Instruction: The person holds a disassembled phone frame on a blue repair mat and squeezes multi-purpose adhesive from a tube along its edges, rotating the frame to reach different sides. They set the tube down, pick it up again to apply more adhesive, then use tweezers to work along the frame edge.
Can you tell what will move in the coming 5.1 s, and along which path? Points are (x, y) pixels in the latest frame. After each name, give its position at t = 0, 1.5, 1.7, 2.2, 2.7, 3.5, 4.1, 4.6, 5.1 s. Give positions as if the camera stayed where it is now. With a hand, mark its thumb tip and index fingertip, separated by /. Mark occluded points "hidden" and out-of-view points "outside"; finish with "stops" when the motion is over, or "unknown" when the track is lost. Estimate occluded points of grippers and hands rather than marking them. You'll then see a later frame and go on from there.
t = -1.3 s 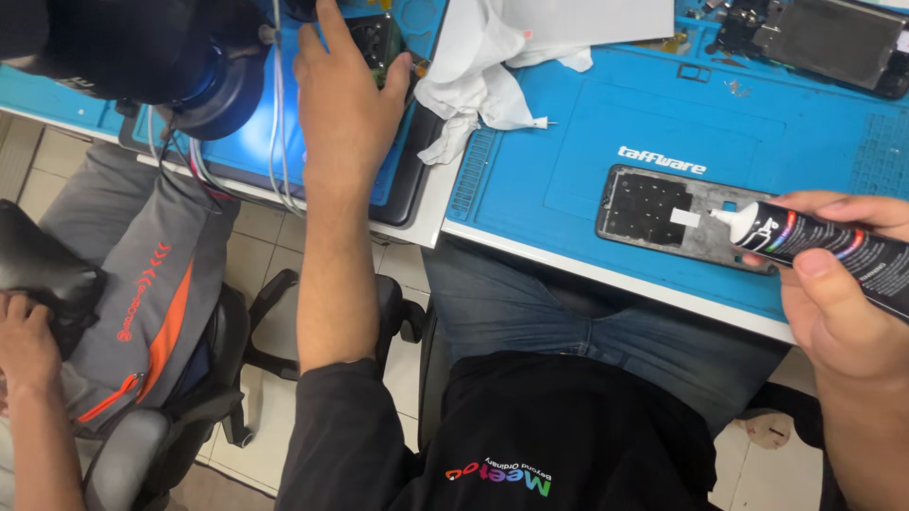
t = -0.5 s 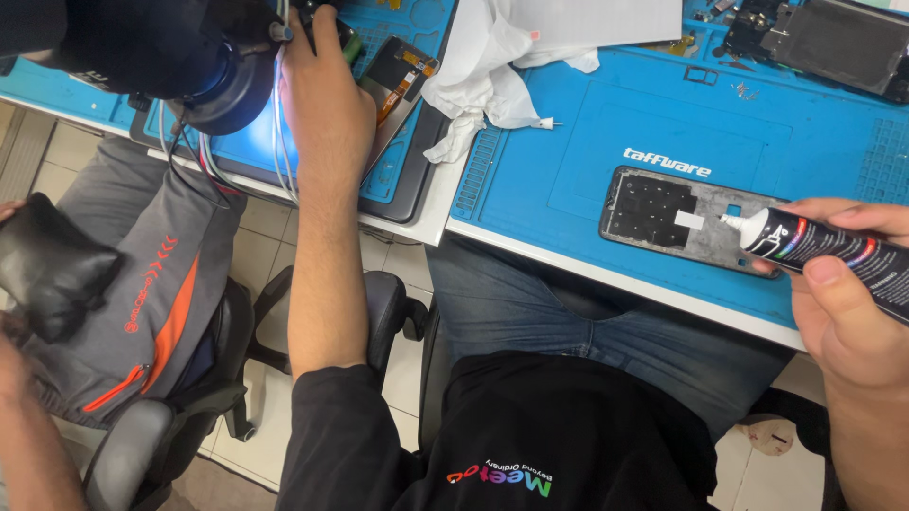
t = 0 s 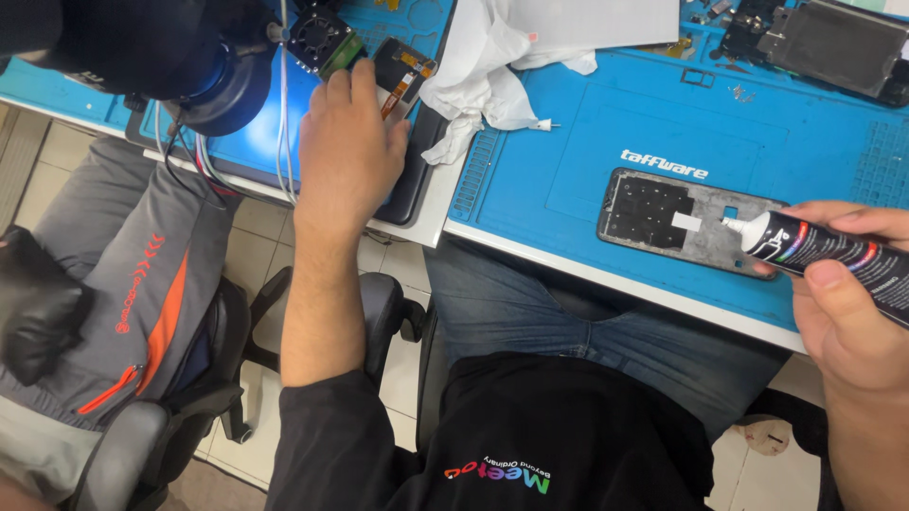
black adhesive tube: (841, 260) (853, 260) (805, 255) (791, 238) (829, 236) (807, 223) (715, 260) (845, 253) (878, 238)
gray and black phone frame: (692, 223) (692, 223) (692, 223) (692, 223) (692, 223) (696, 218) (704, 226) (702, 231) (720, 191)
left hand: (403, 127)/(366, 62) (496, 117)/(507, 130) (486, 76)/(485, 131) (548, 138)/(548, 156) (566, 150)/(572, 114) (632, 232)/(651, 124) (627, 234)/(650, 132) (701, 164)/(669, 154) (714, 199)/(732, 153)
right hand: (820, 269)/(841, 245) (818, 267)/(839, 226) (750, 257)/(771, 220) (739, 241)/(758, 207) (787, 237)/(803, 202) (765, 228)/(779, 192) (661, 262)/(681, 215) (818, 258)/(810, 228) (850, 230)/(844, 206)

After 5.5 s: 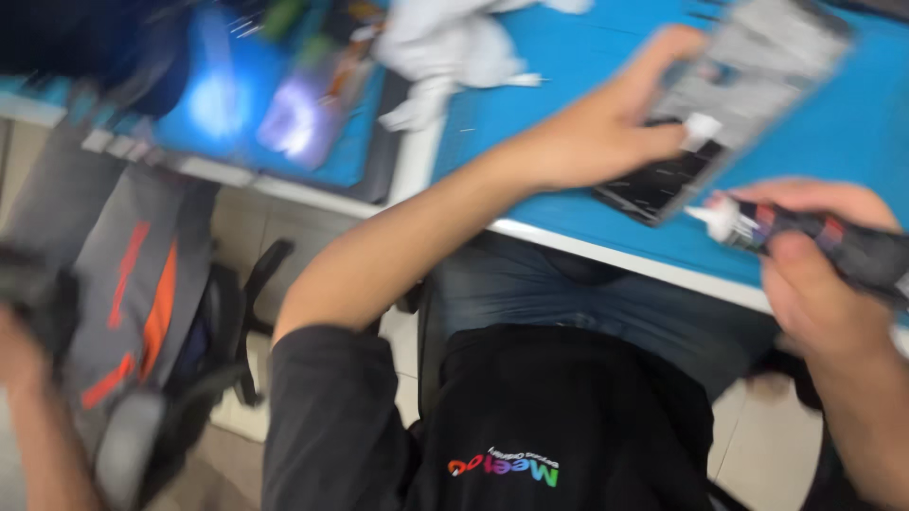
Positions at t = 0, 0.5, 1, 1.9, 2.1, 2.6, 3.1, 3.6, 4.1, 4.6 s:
black adhesive tube: (827, 248) hidden hidden (760, 196) (757, 192) (756, 193) (757, 194) (757, 190) (761, 193) (766, 197)
gray and black phone frame: (720, 111) (723, 99) (726, 88) (723, 91) (721, 86) (719, 85) stops

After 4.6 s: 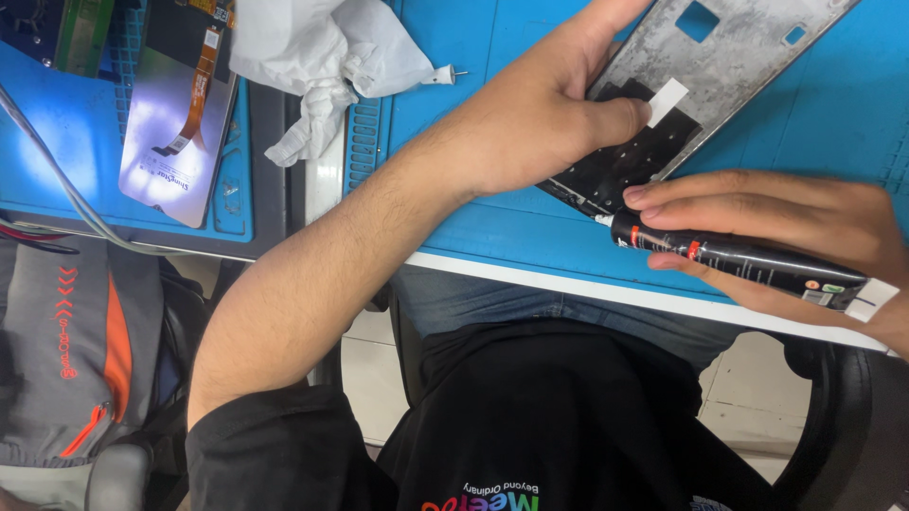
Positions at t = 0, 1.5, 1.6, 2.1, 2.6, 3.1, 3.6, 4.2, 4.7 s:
black adhesive tube: (748, 263) (807, 234) (881, 214) outside outside (900, 382) (888, 498) (895, 390) (821, 410)
gray and black phone frame: (685, 82) (684, 100) (688, 130) (669, 288) (664, 261) (664, 261) (664, 261) (664, 261) (664, 273)
left hand: (645, 118)/outside (641, 138)/(691, 16) (634, 170)/(708, 41) (665, 296)/(793, 233) (606, 396)/(588, 389) (496, 353)/(511, 301) (566, 455)/(679, 395) (547, 284)/(591, 217) (603, 263)/(676, 181)
right hand: (663, 276)/(642, 214) (736, 266)/(710, 228) (831, 230)/(813, 199) outside (865, 497)/(836, 428) (908, 410)/(858, 352) (836, 496)/(828, 435) (804, 373)/(840, 336) (773, 407)/(763, 352)

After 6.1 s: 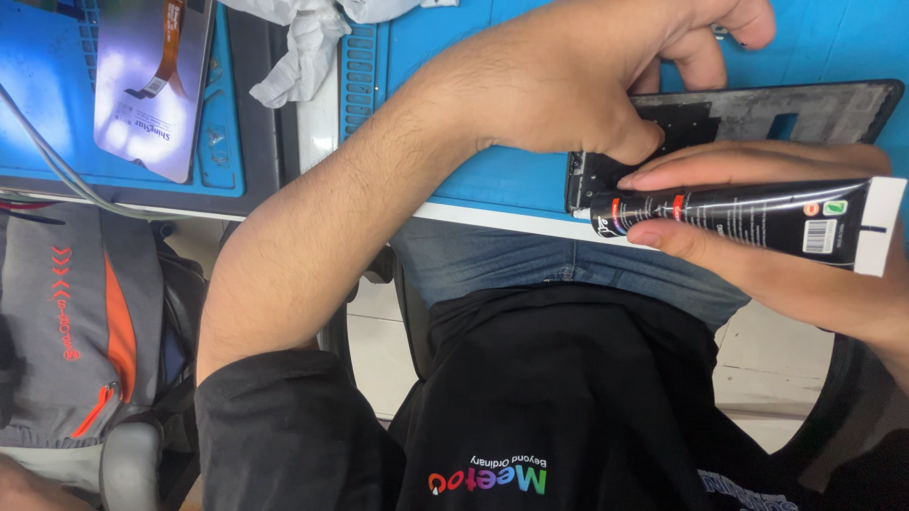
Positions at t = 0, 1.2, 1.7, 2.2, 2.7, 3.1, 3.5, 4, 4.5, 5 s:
black adhesive tube: (746, 219) (746, 220) (760, 213) (759, 205) (764, 212) (782, 211) (802, 212) (816, 212) (835, 212) (866, 213)
right hand: (637, 233)/(638, 182) (640, 239)/(642, 186) (650, 226)/(649, 183) (647, 223)/(646, 180) (653, 229)/(654, 183) (675, 227)/(671, 182) (699, 223)/(694, 185) (711, 221)/(707, 187) (730, 224)/(721, 188) (755, 225)/(749, 190)

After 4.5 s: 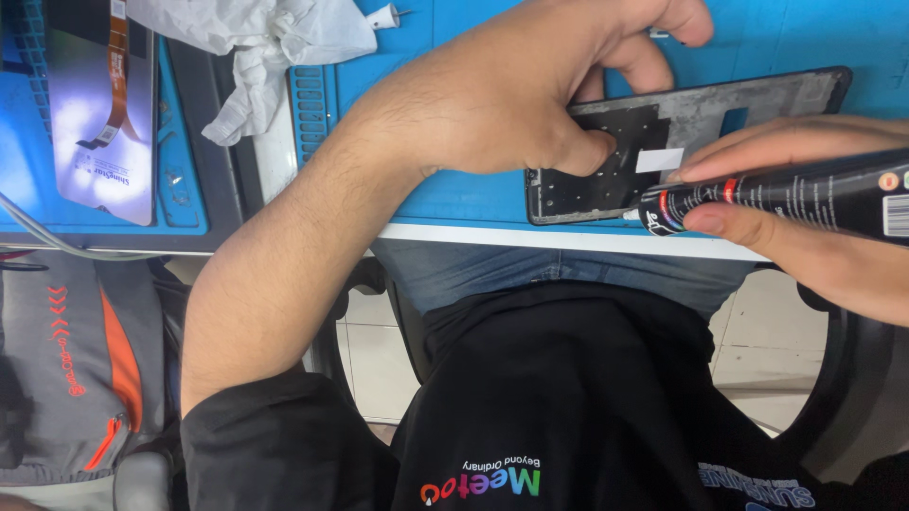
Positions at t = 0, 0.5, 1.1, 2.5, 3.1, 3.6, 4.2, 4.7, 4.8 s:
black adhesive tube: (793, 199) (825, 197) (862, 192) (891, 187) outside outside outside outside outside
gray and black phone frame: (680, 148) (673, 152) (669, 154) (666, 154) (657, 155) (649, 156) (644, 154) (662, 138) (662, 138)
left hand: (601, 160)/(699, 32) (603, 160)/(701, 33) (605, 158)/(709, 27) (606, 160)/(721, 28) (610, 157)/(728, 29) (610, 161)/(731, 35) (613, 159)/(730, 33) (723, 196)/(814, 127) (741, 283)/(796, 204)
right hand: (693, 218)/(683, 182) (718, 216)/(712, 181) (744, 214)/(736, 184) (775, 207)/(769, 177) (822, 210)/(804, 176) (843, 202)/(839, 178) (875, 186)/(869, 155) outside outside

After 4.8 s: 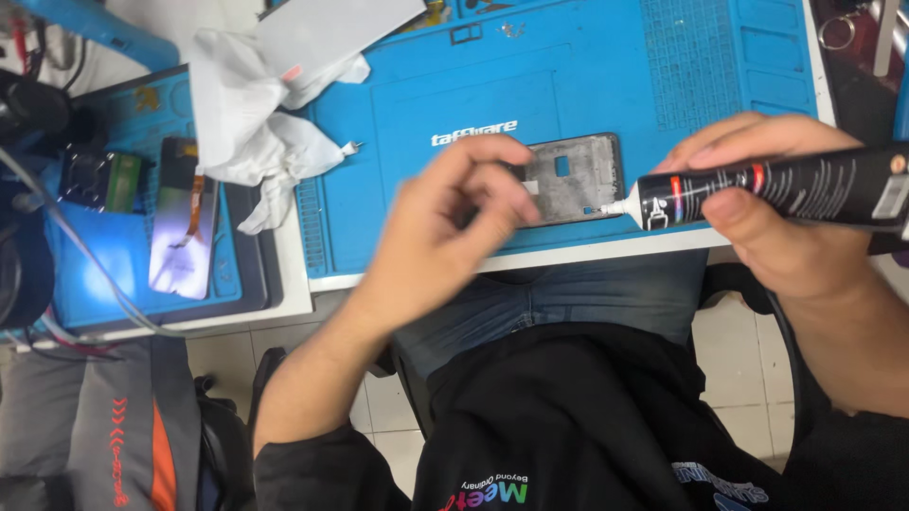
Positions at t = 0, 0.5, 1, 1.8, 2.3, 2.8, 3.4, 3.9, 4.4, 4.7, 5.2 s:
black adhesive tube: (781, 190) (679, 292) (336, 281) (266, 225) (264, 227) (264, 232) (265, 237) (267, 239) (266, 245) stops
left hand: (521, 204)/(526, 153) (512, 338)/(527, 250) (298, 242)/(314, 194) (235, 179)/(288, 157) (236, 183)/(289, 159) (237, 184)/(289, 162) (238, 188)/(289, 167) (238, 189)/(287, 171) stops
right hand: (714, 196)/(707, 165) (616, 305)/(622, 255) (513, 241)/(495, 207) (485, 233)/(437, 183) (483, 248)/(438, 199) (491, 249)/(439, 198) (516, 257)/(468, 196) (541, 261)/(495, 200) (563, 263)/(517, 201) (577, 264)/(533, 199) (602, 263)/(560, 201)

